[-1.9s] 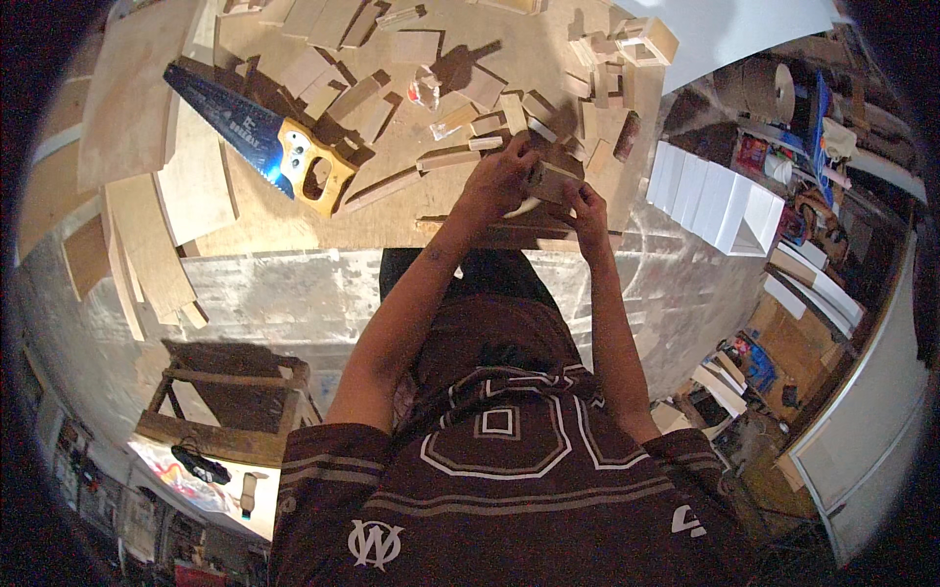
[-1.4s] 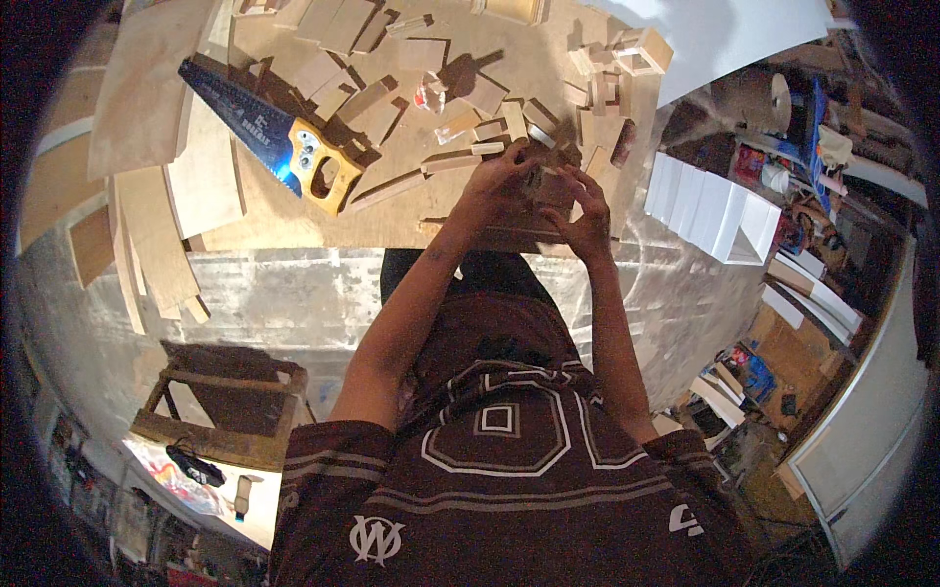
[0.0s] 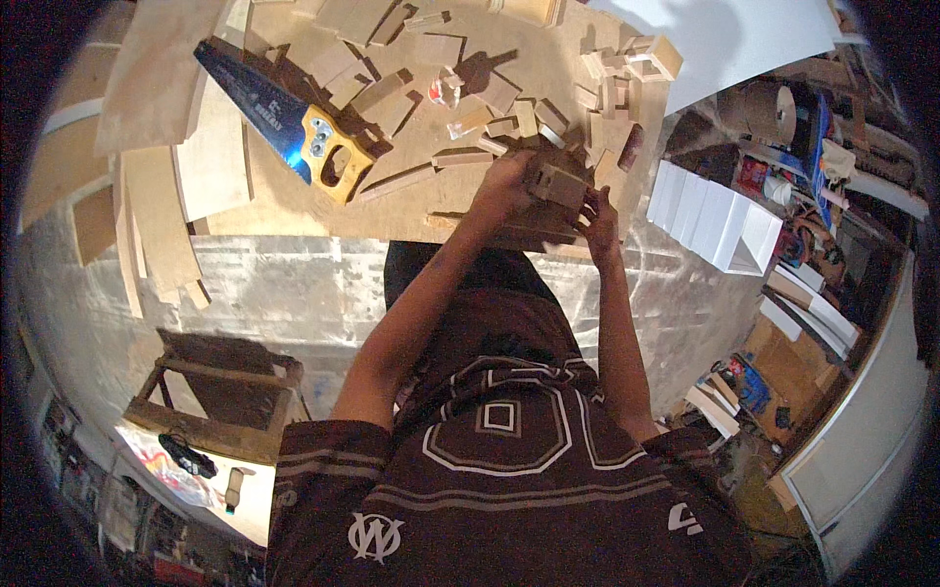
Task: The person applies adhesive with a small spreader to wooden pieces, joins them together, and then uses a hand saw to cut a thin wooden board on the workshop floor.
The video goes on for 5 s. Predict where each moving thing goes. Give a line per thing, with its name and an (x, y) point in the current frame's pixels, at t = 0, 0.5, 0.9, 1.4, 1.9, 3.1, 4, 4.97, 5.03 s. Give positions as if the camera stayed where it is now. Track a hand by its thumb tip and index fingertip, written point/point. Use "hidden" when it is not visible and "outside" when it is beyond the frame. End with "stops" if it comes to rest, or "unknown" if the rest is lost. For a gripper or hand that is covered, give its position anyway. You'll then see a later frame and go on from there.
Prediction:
small wooden box assembly: (560, 188) (558, 186) (559, 186) (562, 187) (561, 187) (570, 93) (559, 57) stops
left hand: (544, 188)/(544, 157) (530, 168)/(532, 153) (541, 166)/(529, 156) (554, 184)/(531, 164) (556, 184)/(537, 166) (541, 47)/(533, 65) (509, 32)/(515, 42) (552, 147)/(548, 126) (543, 161)/(539, 144)
right hand: (603, 187)/(584, 182) (602, 177)/(567, 177) (585, 183)/(567, 179) (574, 193)/(568, 184) (579, 190)/(564, 188) (609, 90)/(574, 91) (598, 77)/(575, 78) (588, 106)/(584, 99) (585, 121)/(584, 115)

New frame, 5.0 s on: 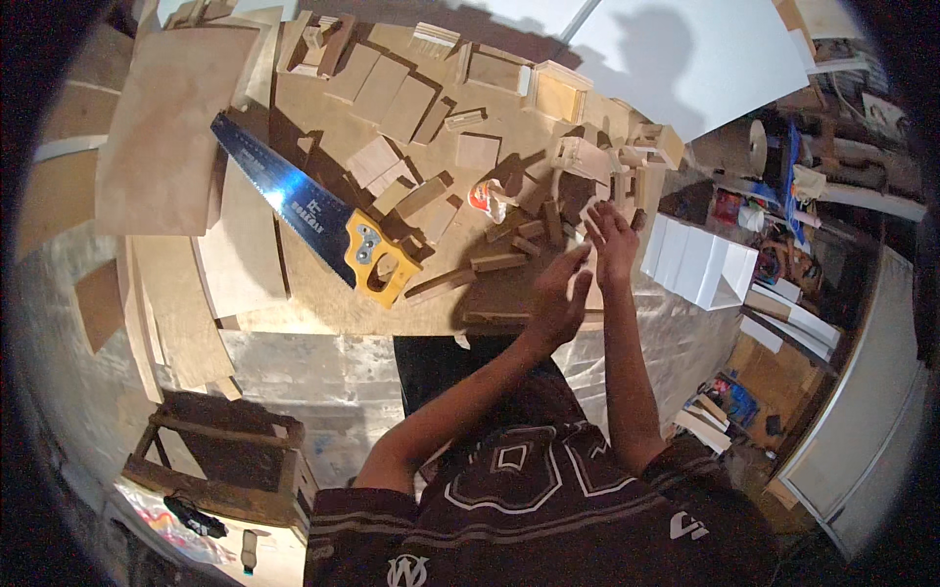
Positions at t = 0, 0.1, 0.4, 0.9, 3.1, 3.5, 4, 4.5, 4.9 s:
left hand: (591, 262)/(583, 237) (581, 273)/(574, 252) (520, 299)/(516, 275) (717, 543)/(722, 544) (463, 324)/(455, 291) (465, 325)/(458, 292) (456, 318)/(452, 287) (551, 243)/(552, 248) (560, 147)/(548, 159)
right hand: (607, 203)/(600, 192) (603, 217)/(600, 207) (562, 283)/(560, 280) (560, 274)/(554, 277) (511, 251)/(512, 242) (488, 261)/(485, 254) (485, 255)/(479, 240) (570, 189)/(559, 187) (612, 166)/(591, 169)

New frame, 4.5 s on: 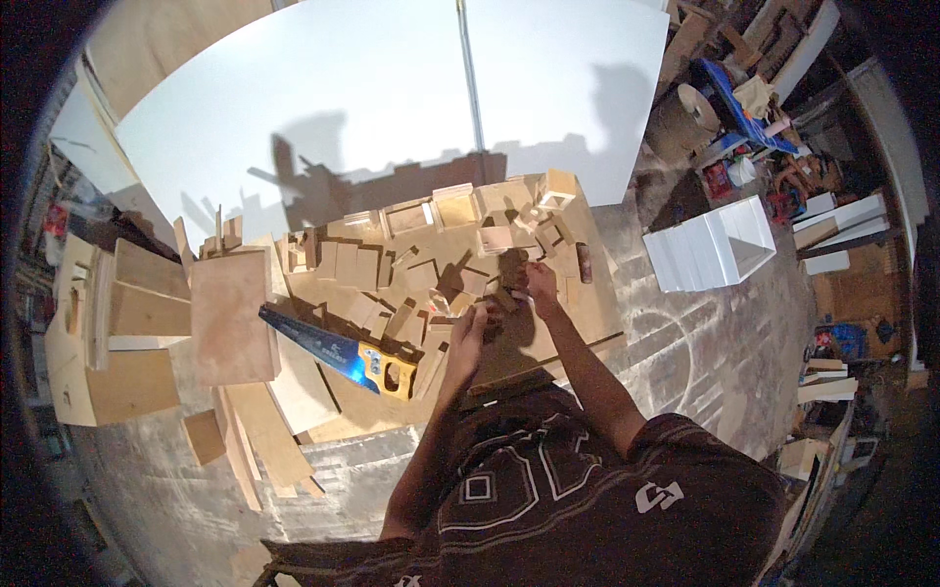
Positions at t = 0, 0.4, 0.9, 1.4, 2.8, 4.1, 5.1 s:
left hand: (480, 307)/(495, 310) (467, 241)/(474, 252) (459, 239)/(465, 244) (464, 239)/(470, 246) (463, 238)/(454, 238) (492, 232)/(485, 222) (455, 367)/(454, 358)
right hand: (524, 261)/(519, 265) (532, 228)/(525, 238) (524, 219)/(510, 227) (528, 208)/(509, 219) (525, 215)/(518, 218) (509, 229)/(517, 216) (500, 349)/(506, 341)

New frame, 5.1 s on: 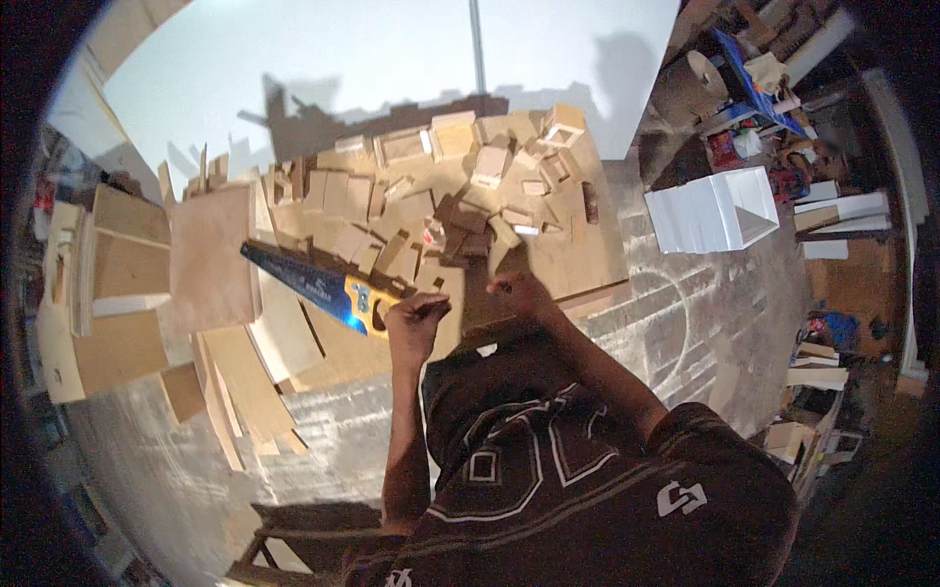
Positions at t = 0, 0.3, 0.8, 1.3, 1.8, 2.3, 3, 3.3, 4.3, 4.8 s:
short narrow wooden strip: hidden hidden hidden hidden hidden (401, 290) (400, 306) (431, 296) (471, 298) (441, 307)
long thin wooden strip: (551, 305) (551, 305) (552, 287) (541, 266) (543, 266) (542, 265) (538, 257) stops
left hand: (445, 306)/(444, 296) (434, 309)/(427, 296) (427, 313)/(416, 299) (437, 301)/(436, 281) (418, 311)/(408, 291) (413, 310)/(409, 293) (383, 294)/(395, 282) (439, 306)/(426, 287) (467, 294)/(471, 290) (434, 302)/(450, 303)
right hand: (492, 292)/(498, 285) (507, 311)/(510, 298) (507, 299)/(499, 285) (502, 275)/(497, 265) (515, 285)/(507, 271) (512, 282)/(506, 268) (501, 278)/(495, 269) (458, 288)/(456, 286) (486, 269)/(472, 249) (528, 276)/(525, 258)

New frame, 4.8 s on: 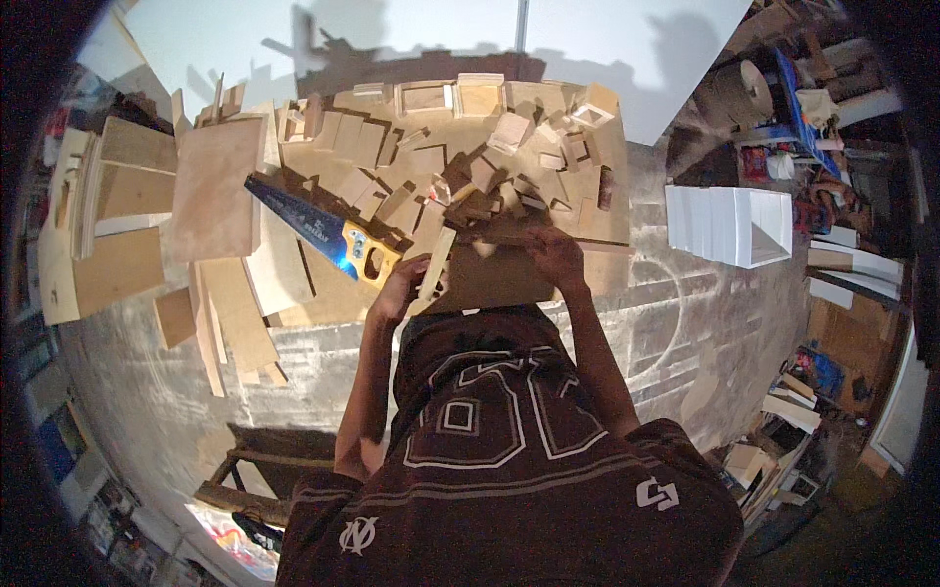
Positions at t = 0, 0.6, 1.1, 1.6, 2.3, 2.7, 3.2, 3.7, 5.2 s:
hand saw with yellow handle: (326, 235) (326, 235) (323, 238) (320, 231) (484, 144) (795, 277) (671, 253) (640, 246) (626, 244)
short narrow wooden strip: (436, 264) (413, 284) (349, 308) (315, 326) (445, 362) (608, 261) (628, 256) (626, 261) (623, 264)
left hand: (429, 260)/(445, 263) (403, 278)/(428, 272) (362, 332)/(361, 311) (283, 340)/(325, 300) (425, 388)/(449, 338) (600, 268)/(595, 258) (622, 264)/(626, 254) (620, 254)/(614, 246) (614, 231)/(611, 212)
right hand: (529, 249)/(530, 230) (507, 245)/(513, 230) (378, 271)/(385, 252) (376, 258)/(387, 249) (543, 267)/(555, 261) (756, 317)/(761, 314) (658, 264)/(659, 268) (625, 261)/(629, 261) (617, 262)/(619, 262)

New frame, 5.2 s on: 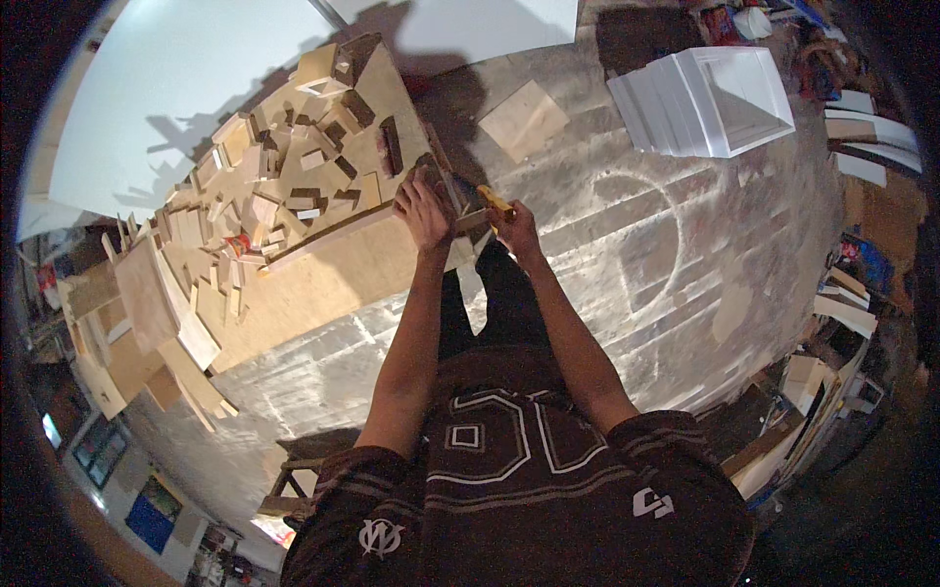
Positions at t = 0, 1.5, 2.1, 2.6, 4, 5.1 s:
hand saw with yellow handle: (476, 191) (466, 226) (462, 221) (463, 228) (472, 225) (465, 215)
right hand: (486, 212)/(496, 210) (484, 274)/(487, 287) (477, 277)/(488, 291) (486, 278)/(495, 295) (488, 287)/(491, 301) (479, 271)/(487, 286)

